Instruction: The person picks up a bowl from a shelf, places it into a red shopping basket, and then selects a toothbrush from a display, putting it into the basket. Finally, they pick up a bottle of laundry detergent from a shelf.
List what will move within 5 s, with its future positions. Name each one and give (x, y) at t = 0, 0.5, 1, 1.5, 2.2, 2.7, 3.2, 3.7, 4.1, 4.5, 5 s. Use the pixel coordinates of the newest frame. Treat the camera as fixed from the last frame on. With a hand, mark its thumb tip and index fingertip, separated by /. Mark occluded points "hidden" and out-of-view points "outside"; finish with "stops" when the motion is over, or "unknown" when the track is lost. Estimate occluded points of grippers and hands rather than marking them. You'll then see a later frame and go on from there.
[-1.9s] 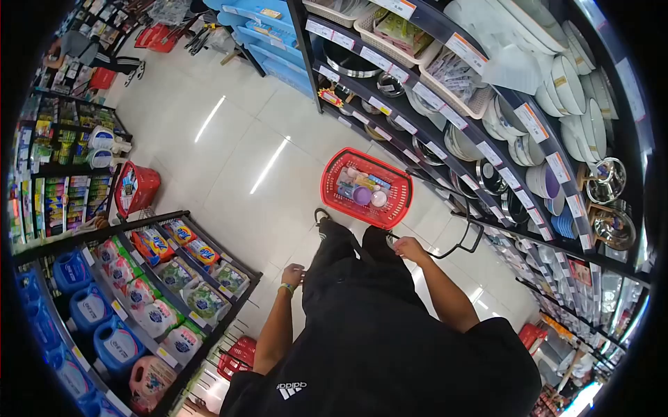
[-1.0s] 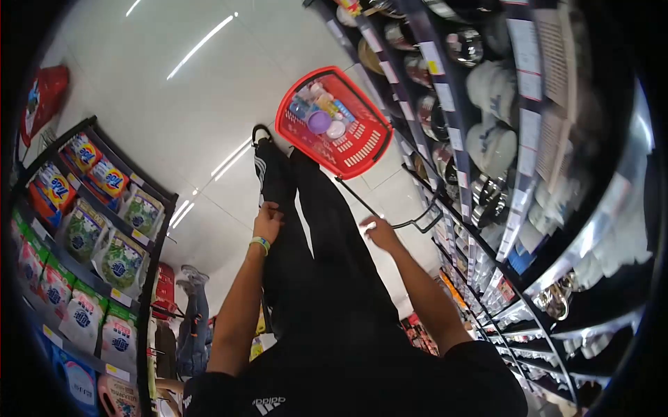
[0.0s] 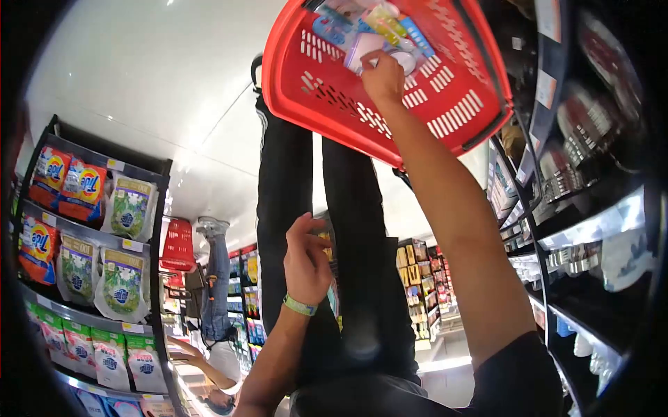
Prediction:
purple and white Kuromi bowl: (365, 52) (369, 238) outside outside outside outside outside outside (555, 372) (580, 353) (585, 344)
left hand: (314, 245)/(308, 216) (339, 375)/(340, 366) outside outside unknown
right hand: (367, 64)/(366, 60) (409, 317)/(415, 315) outside outside outside outside outside outside (527, 405)/(529, 403) (563, 387)/(565, 385) (565, 380)/(571, 374)

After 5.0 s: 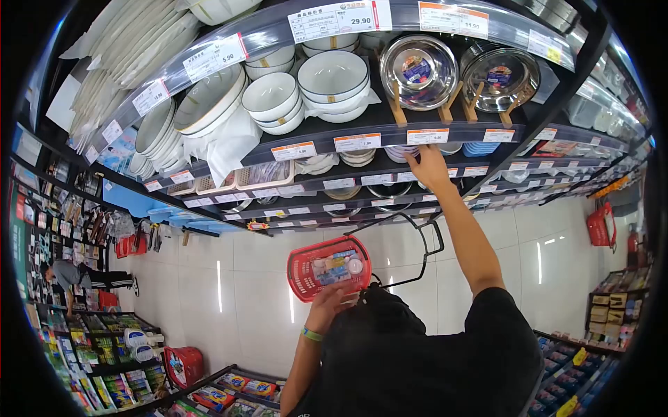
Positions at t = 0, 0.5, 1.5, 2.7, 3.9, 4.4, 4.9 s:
left hand: (340, 291)/(348, 285) (321, 314)/(323, 310) (299, 344)/(300, 341) (278, 365)/(281, 363) (252, 313)/(256, 312) (278, 321)/(281, 320) (296, 310)/(299, 309)
right hand: (408, 157)/(414, 144) (406, 310)/(410, 307) (365, 298)/(364, 298) (330, 314)/(339, 310) (338, 307)/(341, 306) (326, 308)/(329, 309) (304, 286)/(305, 287)

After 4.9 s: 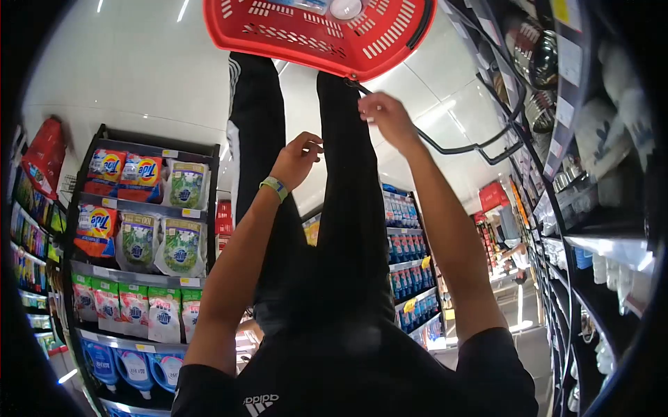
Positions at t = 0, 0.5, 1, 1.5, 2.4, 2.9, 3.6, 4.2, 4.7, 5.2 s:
small white dish with wrapping paper: (345, 7) (345, 7) (354, 15) (352, 18) (346, 20) (344, 24) (333, 174) (242, 287) (239, 313) (153, 323)
left hand: (314, 150)/(318, 144) (325, 93)/(330, 89) (327, 74)/(334, 64) (328, 69)/(334, 58) (325, 77)/(331, 67) (326, 111)/(331, 106) (291, 352)/(338, 326) unknown
right hand: (368, 108)/(363, 105) (352, 5)/outside (350, 4)/outside (348, 1)/outside (347, 5)/outside (353, 17)/(359, 6) (382, 356)/(374, 327) outside outside outside

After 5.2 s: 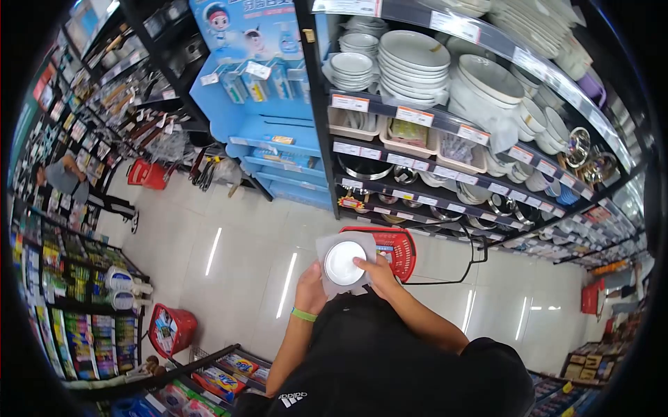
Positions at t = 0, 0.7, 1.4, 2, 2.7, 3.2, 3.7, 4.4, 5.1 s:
small white dish with wrapping paper: (344, 263) (353, 266) (387, 266) (372, 250) (379, 138) (377, 95) (374, 97) (379, 90) (374, 89)
left hand: (317, 264)/(329, 255) (344, 261)/(354, 260) (407, 235)/(406, 242) (390, 210)/(386, 207) (316, 87)/(321, 81) (318, 72)/(323, 57) (329, 78)/(335, 65) (343, 61)/(356, 75) (344, 63)/(357, 77)
right hand: (356, 261)/(354, 253) (384, 262)/(381, 235) (437, 236)/(439, 228) (412, 218)/(416, 214) (377, 81)/(381, 77) (358, 53)/(369, 39) (351, 62)/(351, 58) (355, 55)/(354, 49) (355, 67)/(355, 60)

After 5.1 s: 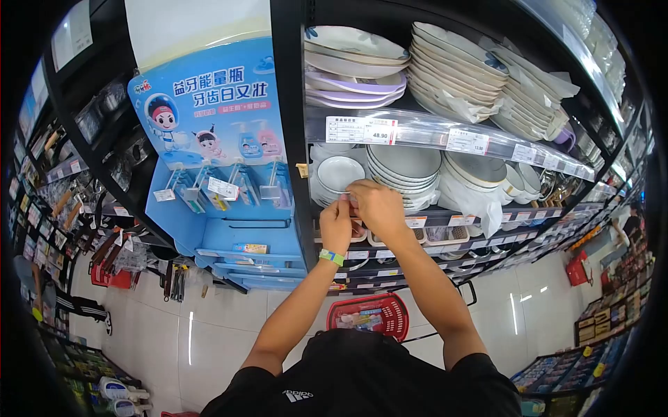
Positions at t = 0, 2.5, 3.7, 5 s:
left hand: (343, 195)/(358, 208) (291, 380)/(288, 380) (350, 364)/(350, 366) (350, 318)/(345, 320)
right hand: (357, 200)/(355, 190) (396, 371)/(401, 375) (415, 369)/(410, 369) (373, 331)/(372, 329)

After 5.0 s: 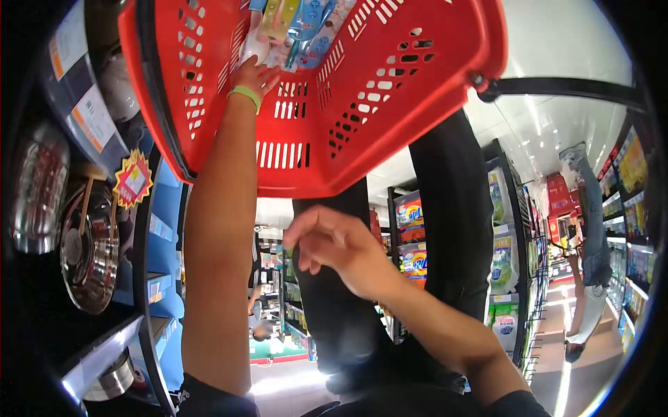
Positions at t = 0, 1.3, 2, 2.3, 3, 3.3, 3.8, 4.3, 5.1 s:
white soup spoon: (254, 45) outside outside outside outside outside outside outside hidden
left hand: (254, 56)/(257, 59) (357, 412)/(359, 405) (306, 404)/(287, 403) outside outside/(280, 416) outside (256, 416)/(237, 411) outside outside
right hand: (305, 244)/(292, 240) outside outside outside outside outside outside outside outside

